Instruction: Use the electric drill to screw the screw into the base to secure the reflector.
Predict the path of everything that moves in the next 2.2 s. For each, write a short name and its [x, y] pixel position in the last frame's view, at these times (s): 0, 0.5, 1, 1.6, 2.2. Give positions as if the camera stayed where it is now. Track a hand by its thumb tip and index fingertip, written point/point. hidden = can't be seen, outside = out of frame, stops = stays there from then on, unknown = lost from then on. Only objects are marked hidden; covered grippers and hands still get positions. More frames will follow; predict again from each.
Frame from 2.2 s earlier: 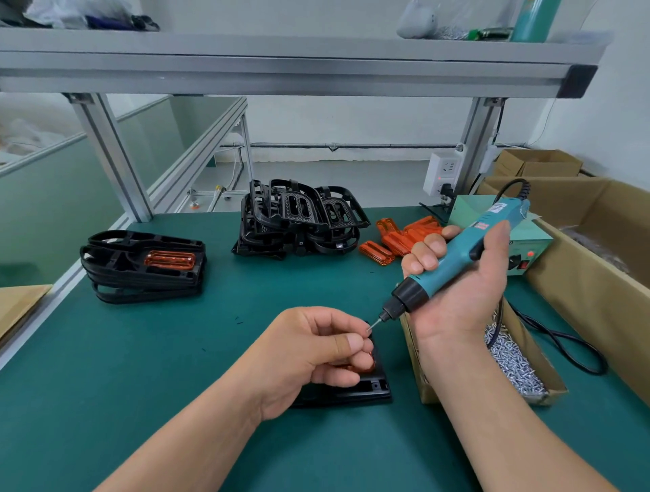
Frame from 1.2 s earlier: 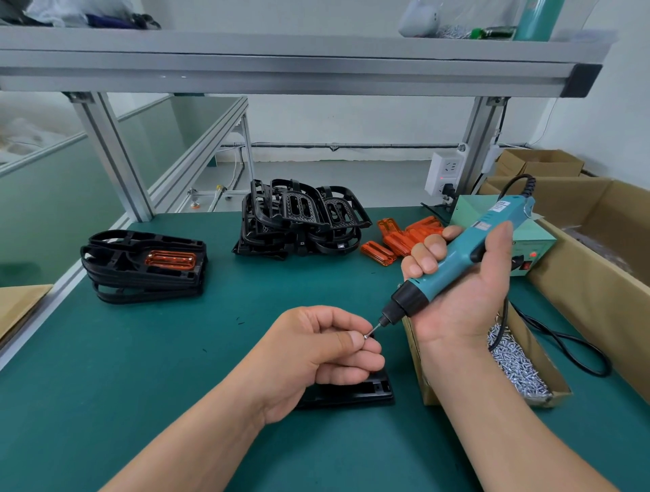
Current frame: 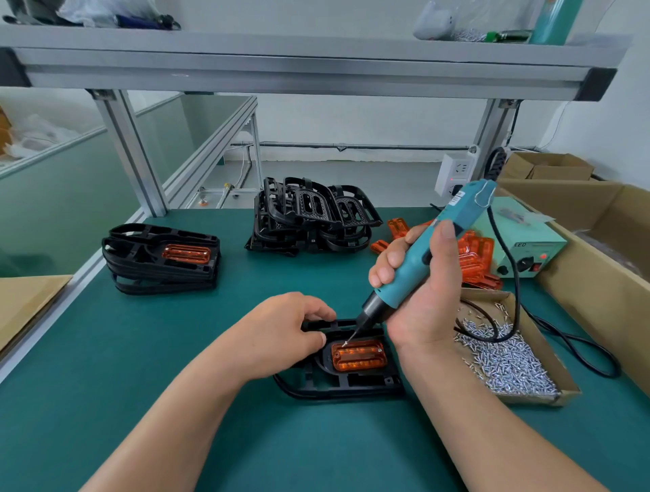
teal electric screwdriver: [424, 254] [393, 256] [345, 250] [363, 253] [472, 250]
left hand: [320, 335]/[336, 317] [322, 337]/[335, 312] [323, 339]/[323, 331] [325, 338]/[331, 332] [370, 406]/[357, 316]
right hand: [430, 223]/[405, 242] [379, 234]/[367, 256] [318, 260]/[325, 276] [339, 249]/[336, 264] [498, 219]/[461, 233]

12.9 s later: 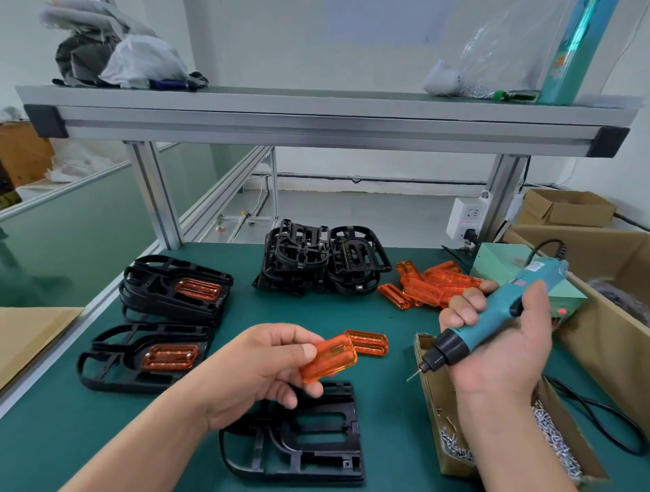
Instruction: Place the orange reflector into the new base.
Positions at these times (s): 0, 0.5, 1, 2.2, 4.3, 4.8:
teal electric screwdriver: [495, 313] [457, 319] [434, 330] [430, 335] hidden hidden
orange reflector: [328, 358] [328, 376] [322, 371] [318, 403] hidden [318, 433]
left hand: [318, 351]/[328, 352] [315, 367]/[322, 367] [307, 390]/[332, 352] [308, 417]/[322, 394] [384, 425]/[384, 408] outside/[438, 487]
right hand: [532, 284]/[492, 292] [483, 283]/[442, 297] [458, 291]/[421, 306] [446, 298]/[420, 316] unknown

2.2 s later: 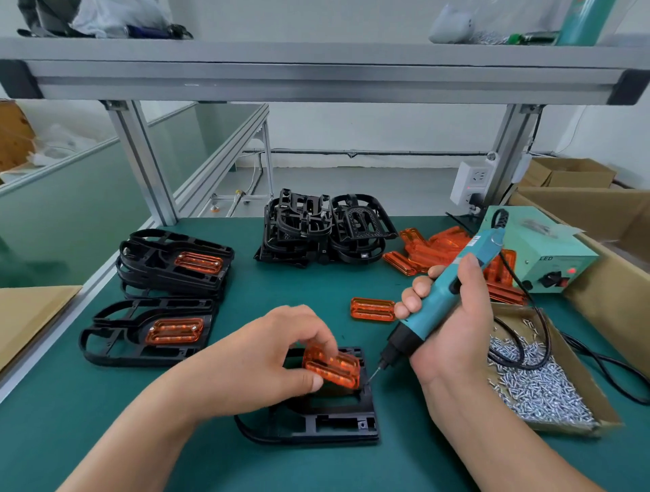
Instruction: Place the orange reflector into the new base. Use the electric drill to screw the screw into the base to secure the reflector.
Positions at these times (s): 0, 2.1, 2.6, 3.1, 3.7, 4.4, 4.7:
teal electric screwdriver: [443, 296] hidden hidden [641, 278] [643, 277] [621, 277] [614, 276]
orange reflector: [332, 366] hidden [334, 395] stops
left hand: [322, 381]/[335, 358] [401, 385]/[399, 369] [453, 469]/[453, 442] [450, 424]/[454, 409] [487, 369]/[480, 351] [464, 353]/[478, 351] [461, 363]/[465, 367]

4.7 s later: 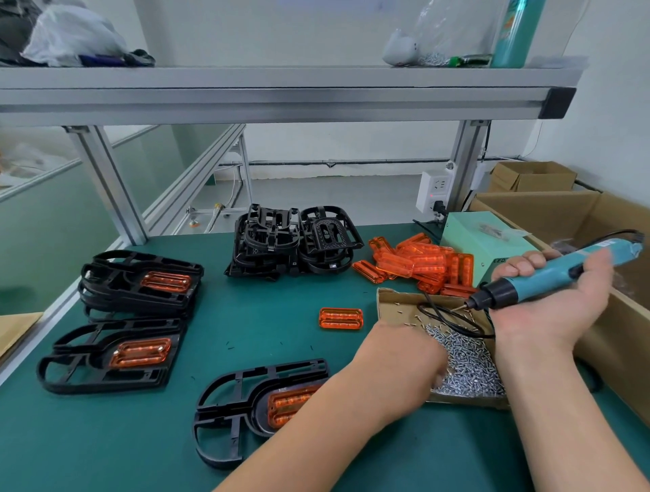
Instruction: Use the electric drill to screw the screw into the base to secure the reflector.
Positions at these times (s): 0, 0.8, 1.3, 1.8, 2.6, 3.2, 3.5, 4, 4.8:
teal electric screwdriver: [550, 275] [546, 276] [507, 277] [418, 276] [415, 283] [406, 287] [402, 289] [380, 289] [327, 289]
black plastic base: [263, 410] [263, 410] [263, 410] [263, 410] [263, 410] [263, 410] [263, 410] [265, 423] [264, 428]
small silver screw: hidden hidden hidden hidden [333, 365] [333, 366] [328, 375] [327, 390] [319, 399]
left hand: [423, 366]/[427, 369] [426, 341]/[438, 341] [319, 336]/[336, 332] [306, 365]/[315, 360] [321, 374]/[327, 368] [316, 368]/[323, 356] [295, 347]/[300, 338] [309, 388]/[305, 344] [306, 385]/[300, 351]
right hand: [587, 245]/[546, 258] [584, 248]/[543, 257] [543, 245]/[500, 256] [448, 238]/[412, 252] [440, 248]/[402, 262] [429, 252]/[394, 269] [423, 252]/[390, 271] [378, 260]/[364, 278] [293, 298]/[299, 306]

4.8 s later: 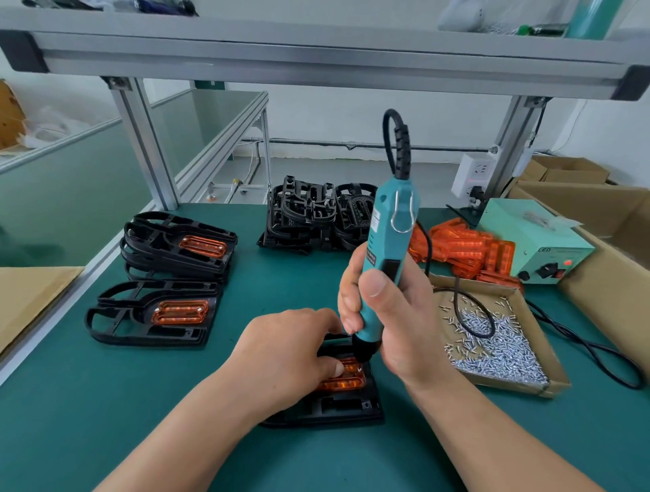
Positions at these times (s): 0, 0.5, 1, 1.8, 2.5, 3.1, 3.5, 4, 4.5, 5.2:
teal electric screwdriver: [386, 259] [389, 261] [434, 260] [446, 260] [462, 256] [464, 255] [463, 254] [455, 256] [432, 262] [373, 261]
small silver screw: hidden hidden hidden hidden hidden [364, 329] [365, 332] [365, 335] [344, 347] hidden
left hand: [344, 355]/[339, 323] [346, 355]/[337, 323] [299, 293]/[314, 272] [334, 322]/[347, 314] [355, 322]/[360, 328] [361, 330]/[362, 327] [362, 333]/[362, 327] [361, 340]/[358, 329] [313, 298]/[320, 294] [311, 354]/[311, 334]
right hand: [357, 264]/[351, 275] [365, 259]/[352, 269] [449, 229]/[417, 243] [472, 226]/[433, 241] [493, 223]/[450, 235] [498, 221]/[457, 236] [495, 222]/[454, 236] [482, 221]/[440, 237] [459, 228]/[417, 244] [360, 241]/[342, 255]

